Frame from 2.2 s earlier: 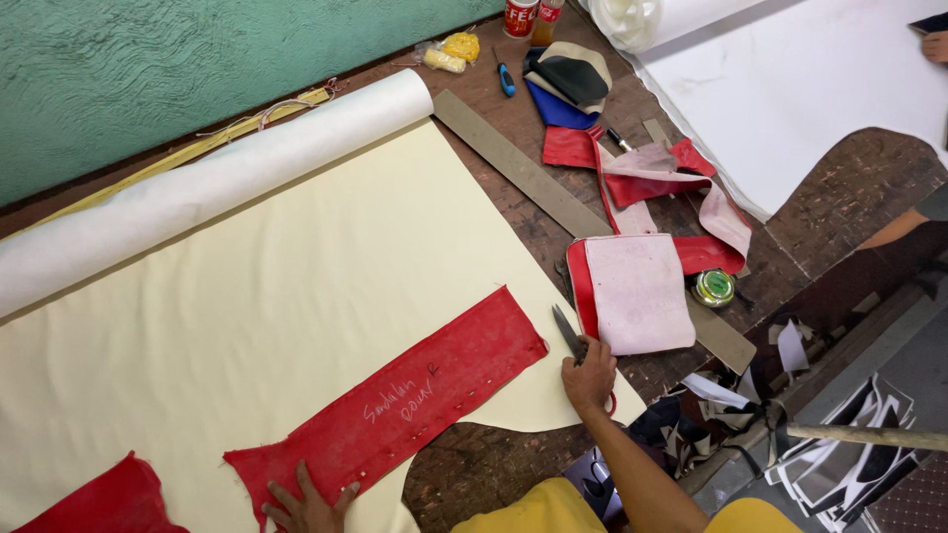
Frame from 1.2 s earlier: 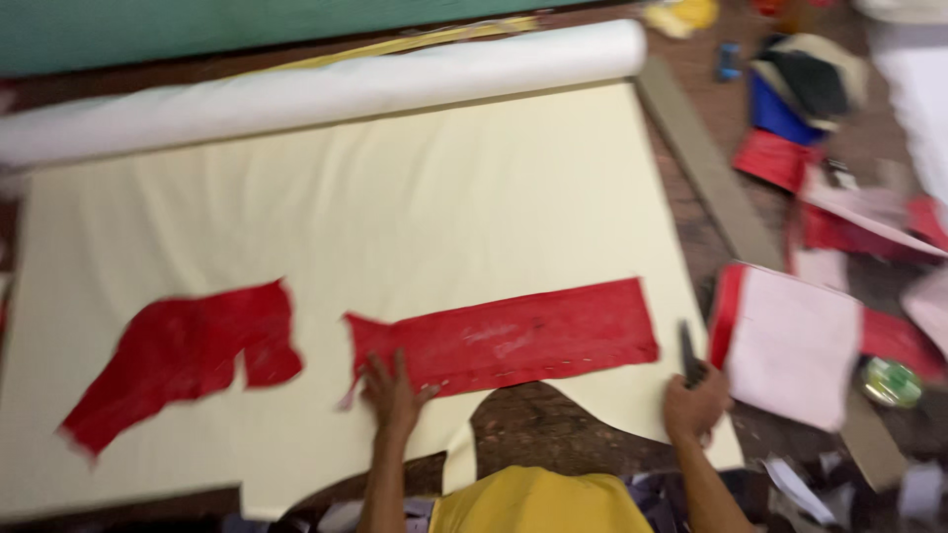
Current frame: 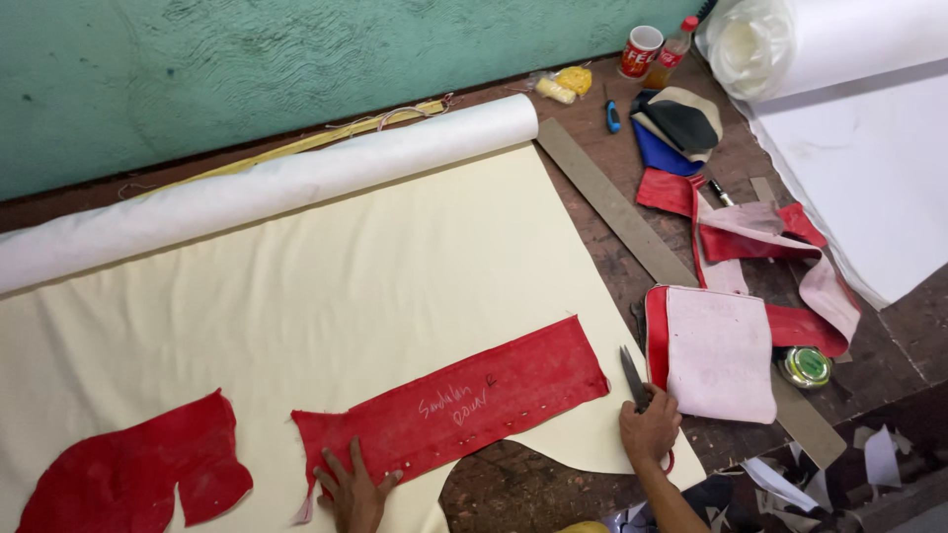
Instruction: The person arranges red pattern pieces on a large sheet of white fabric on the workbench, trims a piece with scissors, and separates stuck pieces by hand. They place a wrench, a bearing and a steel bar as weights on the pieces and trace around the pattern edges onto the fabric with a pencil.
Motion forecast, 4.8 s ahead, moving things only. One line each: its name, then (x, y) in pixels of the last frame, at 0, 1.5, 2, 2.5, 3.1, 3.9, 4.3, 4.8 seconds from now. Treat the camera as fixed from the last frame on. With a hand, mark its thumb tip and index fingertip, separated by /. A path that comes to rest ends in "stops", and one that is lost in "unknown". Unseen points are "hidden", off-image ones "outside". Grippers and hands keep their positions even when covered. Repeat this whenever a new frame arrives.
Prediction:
red-handled scissors: (640, 392) (641, 395) (638, 393) (640, 399) (643, 397) (643, 397) (653, 409) (649, 421)
left hand: (402, 472)/(351, 439) (402, 473)/(349, 438) (402, 474)/(352, 437) outside/(409, 527) outside outside (439, 512)/(422, 493) (460, 407)/(418, 373)
right hand: (633, 402)/(649, 384) (633, 402)/(648, 384) (634, 401)/(648, 383) (635, 405)/(647, 383) (639, 406)/(650, 385) (639, 405)/(646, 386) (647, 410)/(651, 385) (647, 431)/(649, 403)

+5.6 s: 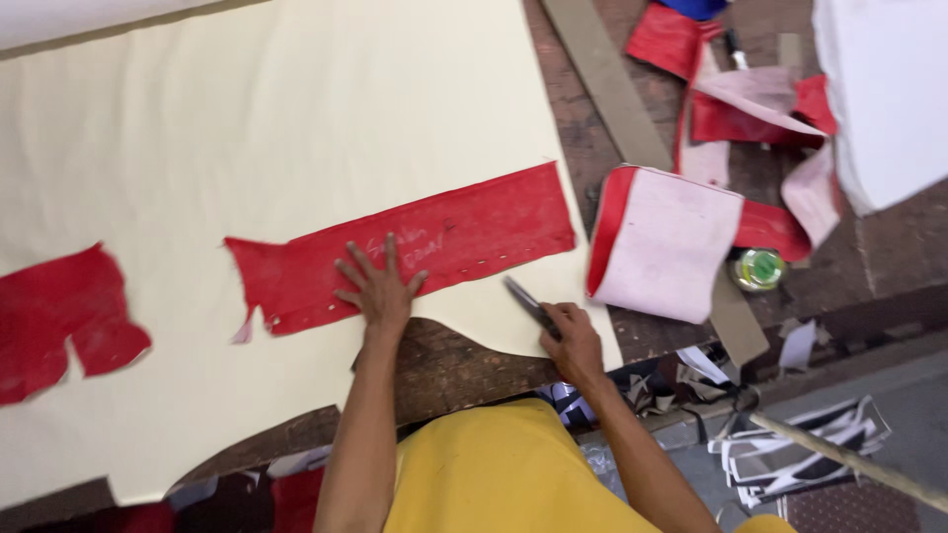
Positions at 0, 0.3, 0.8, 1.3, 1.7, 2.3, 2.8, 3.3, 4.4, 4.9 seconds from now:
curved red pattern piece: (52, 318) (52, 318) (52, 318) (52, 318) (58, 323) (66, 369) (45, 396) (39, 394) (24, 393) (22, 396)
long red pattern piece with writing: (407, 249) (403, 250) (442, 242) (415, 232) stops
red-handled scissors: (542, 317) (535, 301) (534, 305) (502, 296) (502, 296) (502, 296) (502, 296) (502, 296) hidden hidden
left hand: (429, 276)/(388, 235) (430, 273)/(387, 231) (432, 263)/(379, 219) (246, 338)/(194, 333) outside (1, 410)/outside (0, 430)/outside outside outside outside
right hand: (543, 332)/(544, 304) (540, 321)/(529, 294) (546, 306)/(538, 284) (517, 281)/(510, 259) (321, 323)/(312, 306) (127, 430)/(106, 396) (108, 459)/(82, 432) (106, 459)/(86, 430) (109, 449)/(83, 414) (104, 451)/(79, 418)

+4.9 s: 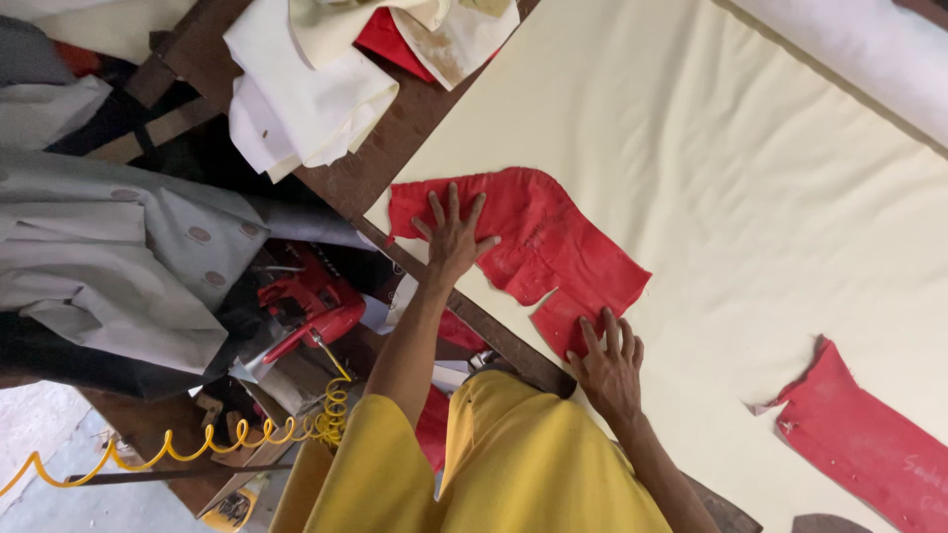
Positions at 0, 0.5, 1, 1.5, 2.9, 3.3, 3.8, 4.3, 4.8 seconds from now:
bunch of cream fabric scraps: (422, 27) (422, 27) (422, 27) (422, 27) outside outside outside stops
folded red fabric piece with pale backing: (391, 41) (391, 41) (391, 41) (391, 41) (391, 41) (391, 41) (463, 8) outside outside
left hand: (505, 243)/(484, 189) (506, 240)/(484, 187) (505, 241)/(484, 189) (502, 243)/(483, 192) outside outside (447, 12)/(446, 8) outside outside
right hand: (569, 354)/(586, 319) (571, 354)/(587, 318) (564, 359)/(587, 317) (564, 360)/(586, 320) (574, 351)/(596, 333) (577, 342)/(595, 328) (578, 342)/(594, 331) (580, 331)/(597, 319) (579, 331)/(599, 318)

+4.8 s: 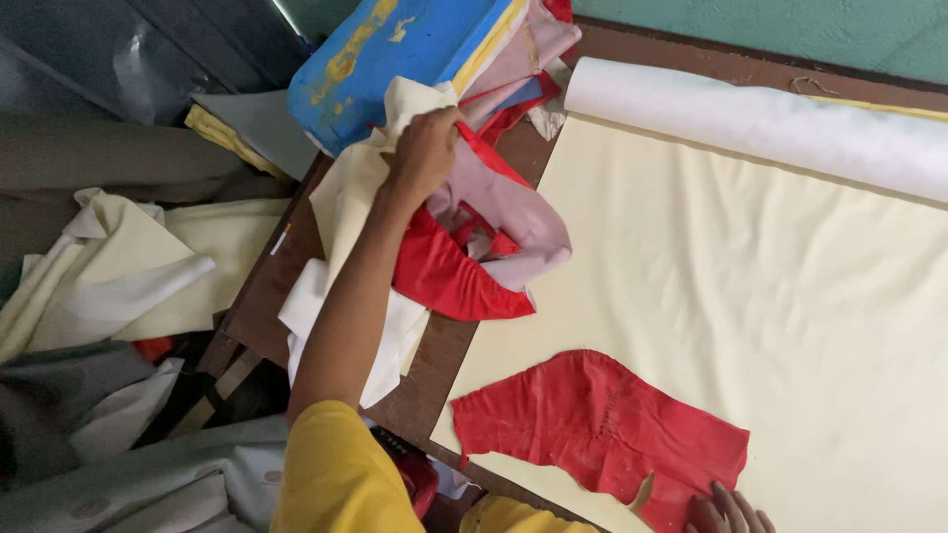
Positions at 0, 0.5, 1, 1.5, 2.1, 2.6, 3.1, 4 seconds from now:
folded red fabric piece with pale backing: (481, 237) (490, 257) (485, 251) (462, 223) (464, 241) stops
left hand: (451, 130)/(462, 120) (480, 241)/(490, 237) (474, 260)/(495, 239) (479, 242)/(478, 205) (611, 475)/(610, 424) (635, 465)/(621, 423) outside (867, 523)/(862, 521)
right hand: (688, 504)/(703, 483) (690, 507)/(704, 486) (687, 504)/(702, 481) (683, 526)/(698, 494) (686, 526)/(701, 495) (684, 523)/(696, 488) outside outside

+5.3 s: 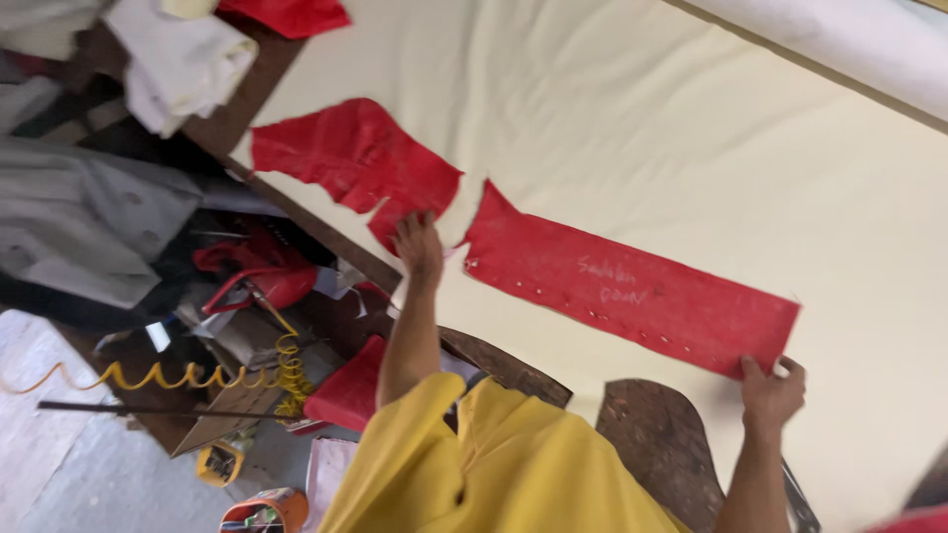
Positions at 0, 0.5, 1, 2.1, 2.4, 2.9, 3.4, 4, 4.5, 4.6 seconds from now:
curved red pattern piece: (360, 160) (507, 229) (615, 288) (620, 293) (631, 284) (664, 288) stops
long red pattern piece with writing: (625, 289) (856, 393) (891, 276) (433, 174) (402, 170) (406, 173) (385, 192) (372, 198) (362, 196) (356, 193)
left hand: (434, 217)/(429, 201) (601, 289)/(597, 282) (683, 319)/(694, 341) (341, 151)/(319, 143) (312, 138)/(293, 124) (367, 166)/(328, 125) (348, 184)/(312, 143) (336, 196)/(305, 155) (334, 187)/(305, 144) (357, 186)/(336, 146)
right hand: (745, 350)/(781, 356) outside (862, 133)/(864, 108) (573, 262)/(584, 266) (608, 279)/(653, 271) (522, 251)/(537, 224) (465, 278)/(474, 249) (458, 295)/(464, 268) (470, 303)/(486, 278) (503, 318)/(521, 298)

